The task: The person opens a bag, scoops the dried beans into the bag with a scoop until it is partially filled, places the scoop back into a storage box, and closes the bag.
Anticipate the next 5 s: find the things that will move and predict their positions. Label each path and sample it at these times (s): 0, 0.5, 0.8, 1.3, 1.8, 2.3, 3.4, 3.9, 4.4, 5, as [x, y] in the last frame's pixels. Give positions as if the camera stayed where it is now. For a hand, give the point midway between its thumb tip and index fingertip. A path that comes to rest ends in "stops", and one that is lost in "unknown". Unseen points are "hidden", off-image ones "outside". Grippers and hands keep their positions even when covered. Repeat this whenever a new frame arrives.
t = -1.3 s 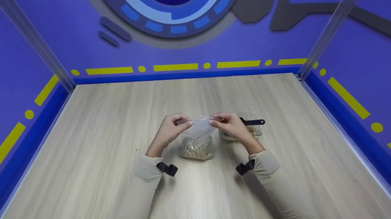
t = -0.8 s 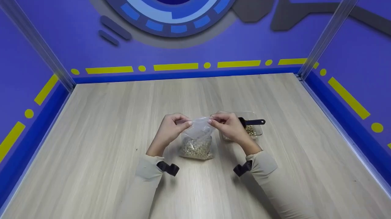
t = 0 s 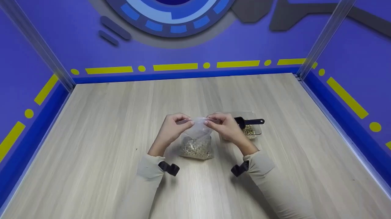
left hand: [195, 125] [195, 126] [194, 125] [192, 128] [193, 128] [194, 128] [192, 125] [190, 123] [187, 122] [186, 121]
right hand: [207, 125] [206, 125] [203, 125] [198, 125] [198, 126] [198, 126] [207, 123] [214, 122] [215, 122] [215, 119]

